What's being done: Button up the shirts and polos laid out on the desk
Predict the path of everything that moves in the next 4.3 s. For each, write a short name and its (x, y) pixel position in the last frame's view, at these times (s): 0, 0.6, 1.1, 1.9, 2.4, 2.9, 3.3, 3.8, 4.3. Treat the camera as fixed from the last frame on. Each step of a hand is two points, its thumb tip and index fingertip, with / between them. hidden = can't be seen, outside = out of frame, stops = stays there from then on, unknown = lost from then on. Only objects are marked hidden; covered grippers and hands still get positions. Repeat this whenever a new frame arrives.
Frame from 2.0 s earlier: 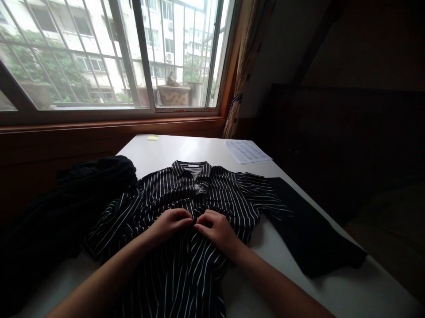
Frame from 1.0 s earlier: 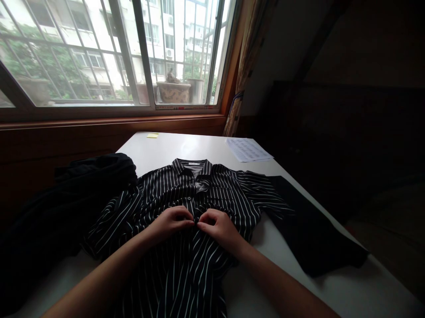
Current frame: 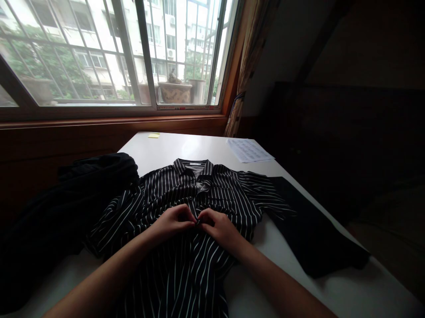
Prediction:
left hand: (195, 224)/(194, 222) (190, 216)/(192, 215) (183, 209)/(185, 212) (190, 220)/(193, 216) (195, 225)/(196, 225) (194, 221)/(193, 223) (196, 223)/(195, 224) (196, 221)/(194, 222) (197, 222)/(198, 223)
right hand: (201, 226)/(197, 220) (208, 217)/(205, 217) (215, 210)/(212, 211) (220, 206)/(217, 203) (220, 212)/(215, 207) (198, 230)/(199, 229) (198, 228)/(200, 227) (199, 226)/(201, 227) (201, 225)/(204, 227)

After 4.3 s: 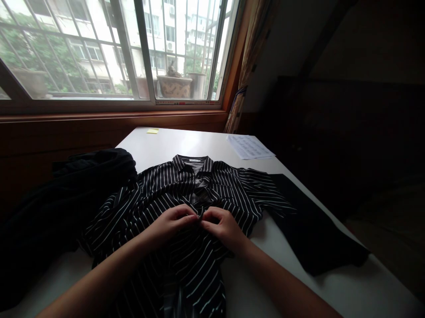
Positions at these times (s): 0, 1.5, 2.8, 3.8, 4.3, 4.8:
black shirt with white stripes: (191, 223) (189, 224) (194, 230) (198, 231) (195, 227) (194, 226)
left hand: (196, 219)/(197, 221) (191, 219)/(192, 218) (95, 227)/(95, 214) (187, 214)/(189, 204) (187, 220)/(195, 207) (182, 215)/(190, 211)
right hand: (200, 223)/(203, 225) (243, 199)/(240, 206) (214, 228)/(225, 237) (213, 218)/(225, 231) (206, 219)/(201, 208) (203, 222)/(197, 220)

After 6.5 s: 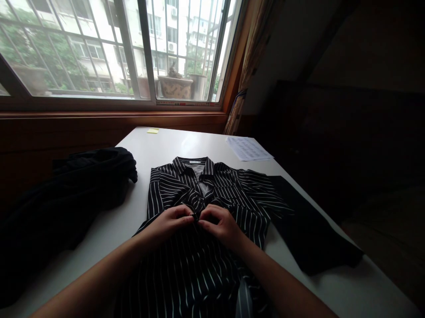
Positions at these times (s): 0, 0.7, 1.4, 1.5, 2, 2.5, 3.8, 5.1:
right hand: (200, 222)/(202, 223) (199, 222)/(201, 223) (201, 218)/(200, 215) (201, 218)/(200, 215) (199, 223)/(199, 221) (200, 218)/(200, 220) (203, 216)/(197, 209) (205, 214)/(201, 216)

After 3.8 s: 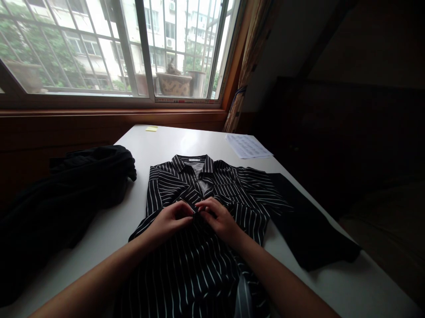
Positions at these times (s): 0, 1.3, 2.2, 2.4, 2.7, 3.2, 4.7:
left hand: (194, 219)/(193, 216) (192, 216)/(190, 213) (183, 205)/(179, 202) (177, 200)/(175, 198) (148, 181)/(144, 179) unknown
right hand: (202, 214)/(196, 207) (205, 211)/(200, 214) (211, 206)/(208, 206) (213, 206)/(210, 202) (232, 192)/(229, 190) (271, 190)/(278, 187) (215, 223)/(210, 192)

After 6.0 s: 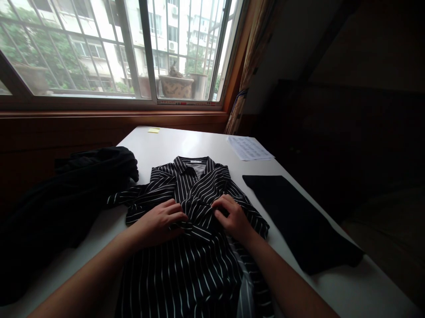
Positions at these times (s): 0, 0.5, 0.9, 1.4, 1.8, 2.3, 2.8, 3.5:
left hand: (183, 229)/(189, 222) (185, 227)/(188, 224) (186, 220)/(185, 222) (188, 214)/(187, 218) (192, 224)/(192, 222) (190, 220)/(191, 221) stops
right hand: (217, 210)/(213, 209) (197, 238)/(197, 229) (198, 225)/(195, 223) (203, 223)/(195, 221) (205, 221)/(196, 220) (204, 221)/(195, 220) (201, 223)/(195, 223) (202, 225)/(195, 227)

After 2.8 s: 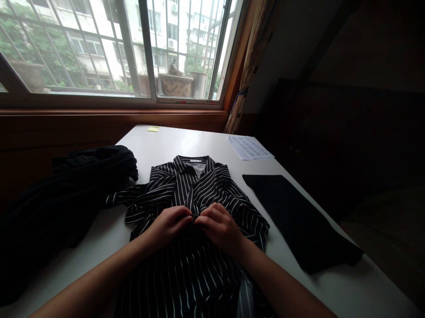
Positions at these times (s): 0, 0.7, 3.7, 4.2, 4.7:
right hand: (201, 223)/(195, 223) (202, 225)/(195, 227) (202, 225)/(201, 224) (205, 224)/(203, 221) (241, 197)/(238, 200)

